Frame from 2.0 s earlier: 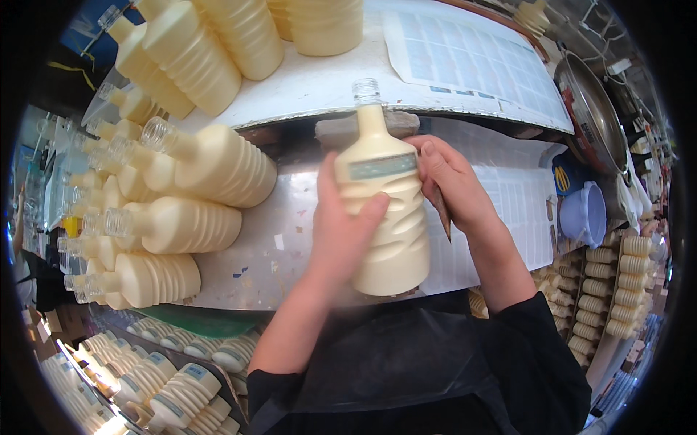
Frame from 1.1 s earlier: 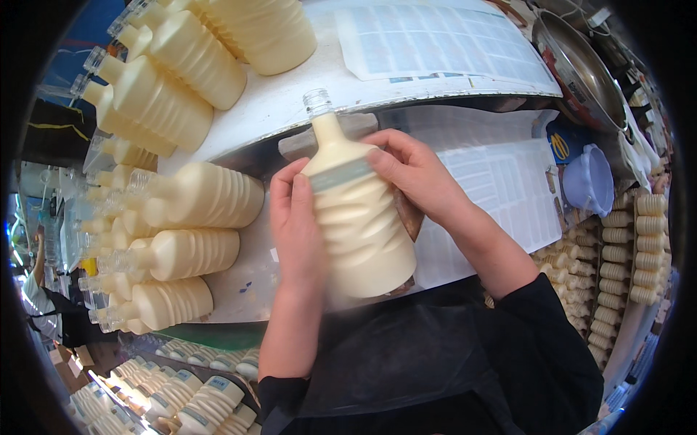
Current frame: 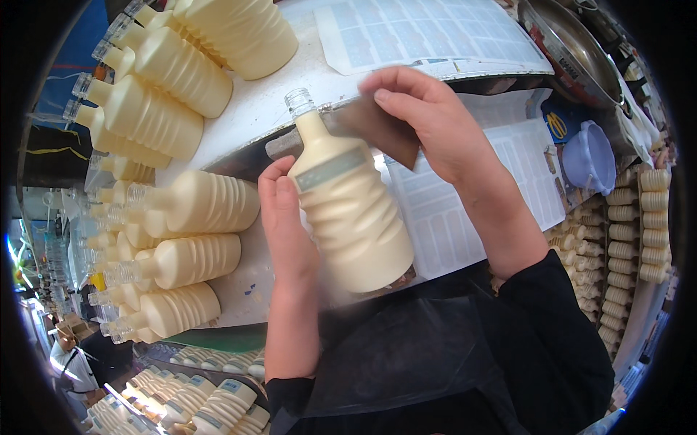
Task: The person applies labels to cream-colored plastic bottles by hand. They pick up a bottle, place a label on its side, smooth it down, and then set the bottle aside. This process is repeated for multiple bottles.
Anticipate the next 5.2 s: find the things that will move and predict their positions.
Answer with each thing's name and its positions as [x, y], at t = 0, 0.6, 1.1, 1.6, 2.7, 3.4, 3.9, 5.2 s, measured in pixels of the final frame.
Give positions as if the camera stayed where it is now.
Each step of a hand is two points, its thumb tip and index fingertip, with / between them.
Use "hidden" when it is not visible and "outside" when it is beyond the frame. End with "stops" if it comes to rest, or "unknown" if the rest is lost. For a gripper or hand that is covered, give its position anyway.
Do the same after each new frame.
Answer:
cream ribbed bottle: [346, 209] [350, 209] [349, 209] [346, 207] [363, 254] [355, 207] [368, 255] [345, 201]
brown scraper card: [381, 130] [394, 196] [395, 199] [379, 112] [273, 130] [372, 106] [268, 126] [439, 167]
left hand: [279, 176]/[294, 160] [325, 169]/[302, 156] [327, 171]/[303, 156] [269, 177]/[291, 157] [279, 179]/[306, 159] [303, 176]/[300, 163] [277, 176]/[302, 158] [359, 228]/[296, 179]
right hand: [376, 94]/[361, 88] [352, 150]/[346, 152] [354, 153]/[347, 152] [375, 102]/[368, 80] [291, 148]/[282, 111] [381, 110]/[379, 74] [289, 147]/[280, 112] [428, 126]/[428, 131]

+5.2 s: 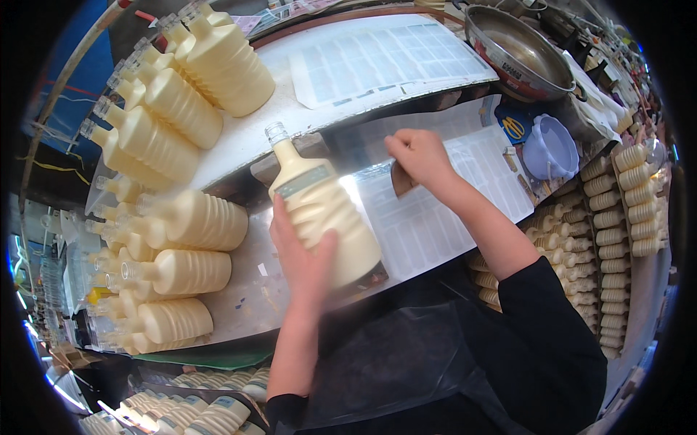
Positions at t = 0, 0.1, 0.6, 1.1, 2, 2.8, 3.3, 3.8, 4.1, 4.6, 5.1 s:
brown scraper card: [402, 181] [398, 186] [384, 173] [381, 166] [401, 296] [400, 277] [398, 289] [398, 286] stops
left hand: [332, 235]/[277, 196] [332, 235]/[276, 197] [332, 240]/[272, 206] [342, 259]/[291, 229] [326, 266]/[299, 237] [330, 253]/[297, 235] [334, 254]/[295, 237] [330, 257]/[293, 238] [335, 254]/[295, 237] [325, 255]/[292, 237] [342, 252]/[296, 236]
right hand: [388, 145]/[390, 150] [380, 147]/[383, 150] [374, 149]/[375, 144] [367, 137]/[368, 138] [360, 248]/[349, 226] [365, 239]/[367, 208] [354, 262]/[368, 218] [354, 256]/[367, 215] [355, 253]/[366, 215] [353, 249]/[369, 216] [353, 250]/[372, 217]

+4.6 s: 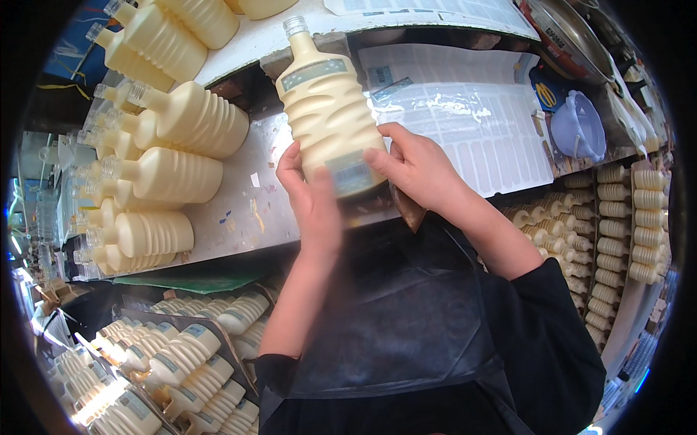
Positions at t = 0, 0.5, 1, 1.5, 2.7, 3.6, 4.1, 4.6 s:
brown scraper card: [409, 209] [408, 214] [408, 211] [368, 138] [374, 146] [391, 144] [390, 150] [389, 155]
rectangular barcode label: [352, 172] [350, 172] [349, 169] [351, 172] [356, 171] [355, 169] [349, 158] [356, 173]
left hand: [328, 163]/[294, 144] [348, 165]/[298, 144] [361, 167]/[300, 142] [357, 172]/[298, 143] [335, 168]/[301, 147] [330, 157]/[300, 142] [290, 151]/[296, 141] [332, 124]/[283, 101]
right hand: [361, 162]/[382, 135] [361, 164]/[385, 137] [363, 161]/[384, 135] [381, 140]/[376, 123] [372, 156]/[380, 134] [402, 147]/[405, 128] [332, 218]/[328, 213] [395, 142]/[400, 125]

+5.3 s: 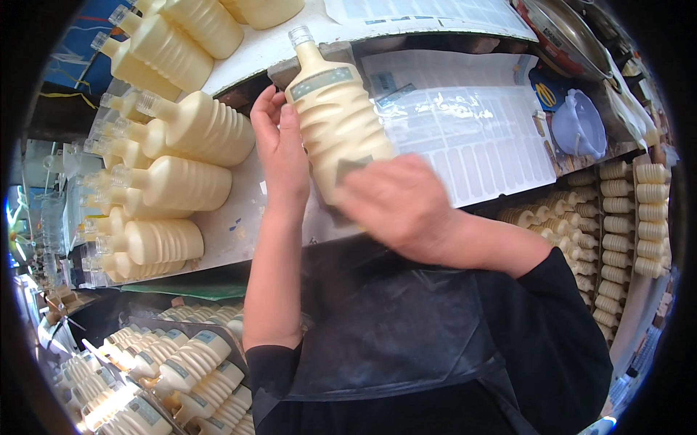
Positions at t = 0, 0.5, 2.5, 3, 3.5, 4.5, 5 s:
cream ribbed bottle: [207, 128] [207, 128] [207, 128] [207, 128] [207, 128] [345, 129] [342, 134]
brown scraper card: [351, 171] [363, 164] [199, 137] [244, 116] [340, 102] [414, 165] [504, 146]
left hand: [290, 103]/[278, 87] [311, 47]/[288, 35] unknown
right hand: [364, 210]/[355, 200] [382, 176]/[371, 158] [190, 129]/[186, 111] [233, 111]/[228, 98] [348, 85]/[320, 79] [362, 130]/[353, 119] [488, 103]/[484, 104]

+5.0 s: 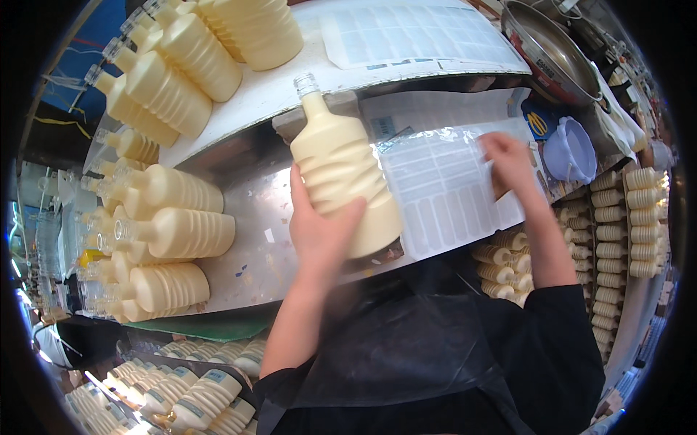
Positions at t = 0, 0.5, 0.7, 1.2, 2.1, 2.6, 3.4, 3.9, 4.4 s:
cream ribbed bottle: [343, 179] [331, 192] [322, 203] [314, 204] [309, 186] [303, 178] [351, 189] [360, 194] [350, 198]
brown scraper card: [499, 183] hidden hidden hidden hidden hidden hidden hidden [413, 177]
gray-green strip label: hidden hidden hidden hidden [440, 188] [459, 214] [315, 133] [330, 147] [332, 148]
left hand: [361, 201]/[297, 165] [350, 213]/[296, 175] [349, 216]/[294, 179] [343, 220]/[287, 185] [339, 208]/[289, 178] [339, 200]/[288, 172] [315, 173]/[279, 148] [304, 140]/[302, 138] [293, 145]/[297, 139]
right hand: [484, 142]/[479, 142] [592, 77]/[591, 83] [582, 75]/[587, 80] [571, 47]/[567, 54] [471, 227]/[462, 189] [478, 241]/[476, 220] [367, 132]/[340, 128] [377, 135]/[342, 131] [369, 124]/[359, 118]

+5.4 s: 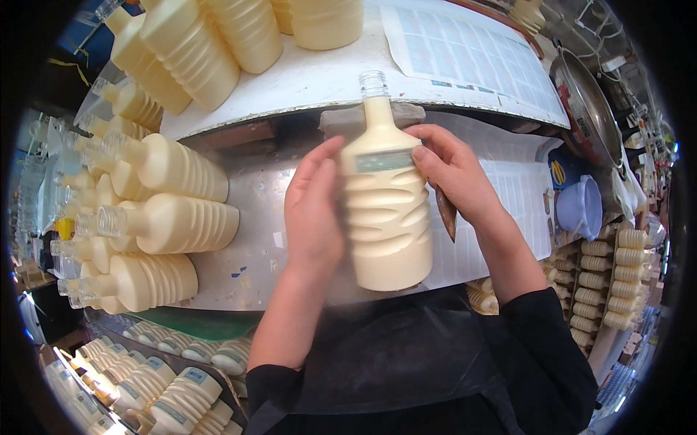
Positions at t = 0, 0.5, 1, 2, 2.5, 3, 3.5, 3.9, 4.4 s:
brown scraper card: [446, 213] [447, 211] [447, 215] [433, 223] [450, 222] [452, 238] [444, 218] [451, 208] [438, 212]
gray-green strip label: [384, 161] [387, 161] [377, 162] [365, 170] [357, 171] [379, 165] stops
left hand: [327, 160]/[339, 140] [346, 163]/[346, 144] [339, 166]/[340, 144] [323, 163]/[331, 147] [321, 167]/[332, 148] [380, 199]/[351, 155] [352, 160]/[344, 145] [340, 156]/[341, 144] [337, 154]/[343, 142]
right hand: [410, 151]/[402, 140] [412, 150]/[404, 140] [421, 150]/[396, 136] [397, 158]/[394, 145] [430, 154]/[408, 146] [432, 175]/[412, 153] [413, 151]/[409, 141] [412, 143]/[408, 137] [407, 143]/[404, 139]

